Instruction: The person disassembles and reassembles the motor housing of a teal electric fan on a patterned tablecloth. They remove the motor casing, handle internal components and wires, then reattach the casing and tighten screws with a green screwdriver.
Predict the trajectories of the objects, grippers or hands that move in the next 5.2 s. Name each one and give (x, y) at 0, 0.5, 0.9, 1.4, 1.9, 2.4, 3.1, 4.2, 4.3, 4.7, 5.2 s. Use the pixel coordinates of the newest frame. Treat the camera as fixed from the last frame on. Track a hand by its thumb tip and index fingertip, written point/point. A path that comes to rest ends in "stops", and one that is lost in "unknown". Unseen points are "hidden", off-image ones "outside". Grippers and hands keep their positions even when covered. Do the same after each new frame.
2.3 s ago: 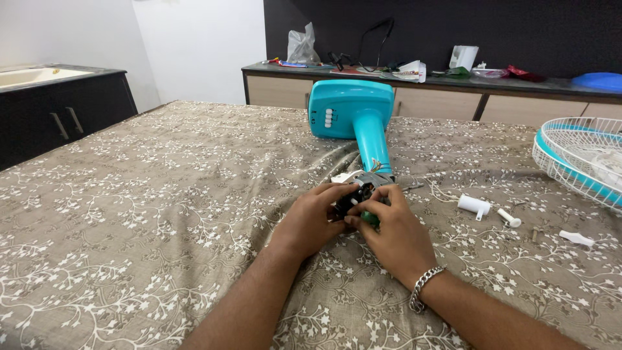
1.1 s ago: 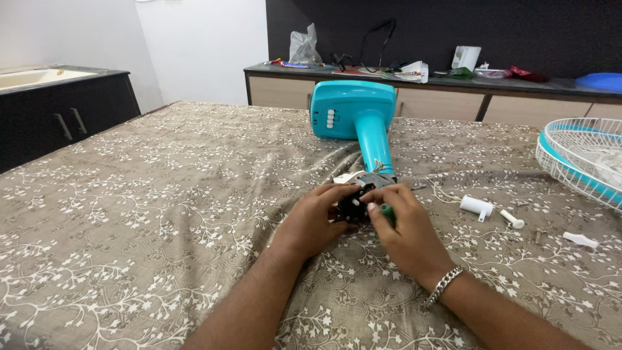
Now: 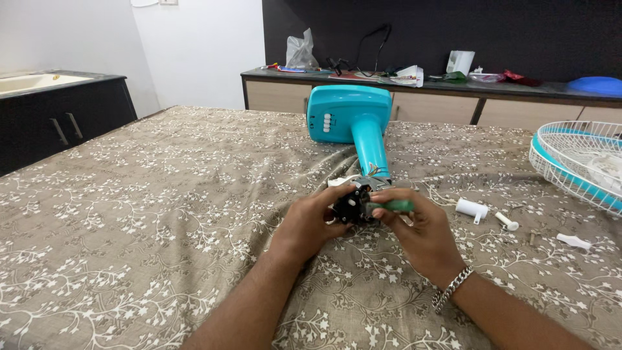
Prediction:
green screwdriver: (391, 205) (378, 230) (376, 232) (375, 226) (364, 224) (352, 222) hidden hidden hidden (355, 221) (351, 218)
right hand: (378, 214)/(376, 200) (363, 235)/(374, 224) (361, 237)/(370, 226) (360, 236)/(370, 216) (363, 248)/(343, 236) (363, 246)/(348, 229) (364, 240)/(347, 217) (361, 246)/(348, 223) (356, 249)/(352, 233) (363, 240)/(359, 228) (360, 240)/(349, 224)

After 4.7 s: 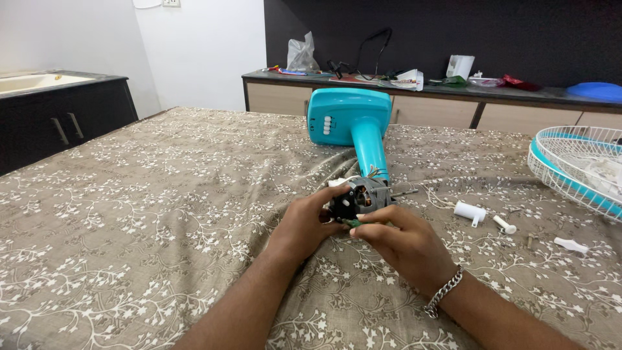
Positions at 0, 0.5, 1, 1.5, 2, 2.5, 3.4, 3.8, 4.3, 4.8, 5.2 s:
green screwdriver: (353, 223) (349, 220) (345, 222) (346, 224) (348, 227) (349, 230) (375, 227) (370, 233) (368, 236) (360, 227) (356, 239)
left hand: (347, 230)/(349, 187) (346, 227)/(347, 186) (345, 227)/(346, 186) (342, 228)/(346, 186) (346, 227)/(349, 187) (344, 230)/(348, 187) (346, 229)/(349, 187) (348, 230)/(351, 187) (338, 214)/(344, 184) (339, 200)/(341, 192) (339, 201)/(340, 193)
right hand: (360, 242)/(357, 230) (358, 242)/(347, 226) (359, 244)/(343, 225) (360, 248)/(347, 237) (355, 247)/(346, 221) (355, 250)/(355, 239) (361, 238)/(376, 229) (362, 238)/(370, 233) (360, 238)/(366, 234) (358, 238)/(360, 242) (353, 243)/(356, 236)

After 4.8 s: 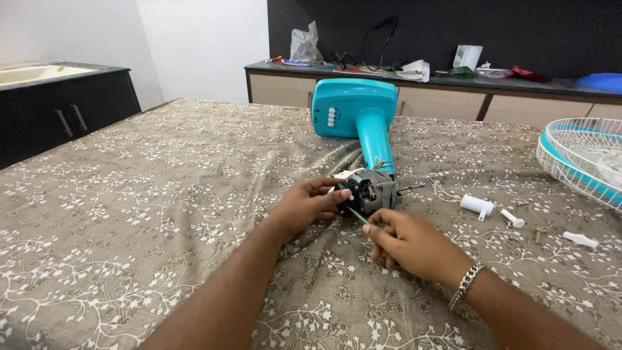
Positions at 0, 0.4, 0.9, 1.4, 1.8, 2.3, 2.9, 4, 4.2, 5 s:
green screwdriver: (364, 221) (361, 233) (371, 234) (370, 235) (366, 233) (363, 225) (361, 228) (360, 223) (368, 213) (403, 167)
left hand: (344, 194)/(345, 185) (344, 194)/(344, 186) (344, 194)/(343, 186) (346, 196)/(344, 186) (347, 197)/(343, 187) (350, 198)/(345, 189) (351, 197)/(344, 191) (354, 196)/(345, 189) (351, 196)/(343, 188) (363, 207)/(351, 187)
right hand: (362, 231)/(365, 235) (358, 237)/(361, 229) (363, 239)/(367, 227) (362, 241)/(367, 229) (368, 240)/(372, 233) (368, 223)/(366, 235) (361, 231)/(368, 244) (370, 224)/(366, 233) (368, 221)/(366, 225) (395, 173)/(394, 161)

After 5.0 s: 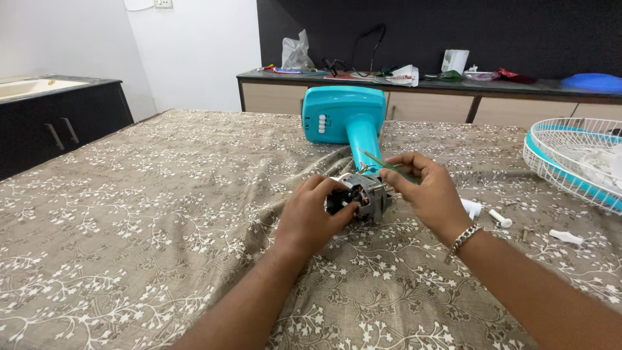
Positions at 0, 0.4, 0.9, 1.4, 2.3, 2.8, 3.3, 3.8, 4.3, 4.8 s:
green screwdriver: (394, 169) (392, 193) (381, 209) (379, 208) (378, 207) (378, 207) (377, 209) (370, 206) (449, 199) (444, 200)
left hand: (355, 210)/(343, 190) (350, 204)/(340, 190) (348, 202)/(336, 189) (348, 204)/(335, 190) (349, 206)/(337, 192) (350, 208)/(338, 192) (351, 208)/(339, 192) (353, 207)/(340, 191) (349, 190)/(339, 188) (350, 198)/(337, 186)
right hand: (386, 176)/(385, 163) (378, 199)/(380, 190) (369, 215)/(375, 206) (369, 215)/(376, 205) (365, 214)/(388, 208) (372, 213)/(390, 210) (371, 210)/(384, 211) (376, 206)/(381, 225) (446, 188)/(453, 203) (436, 187)/(436, 191)

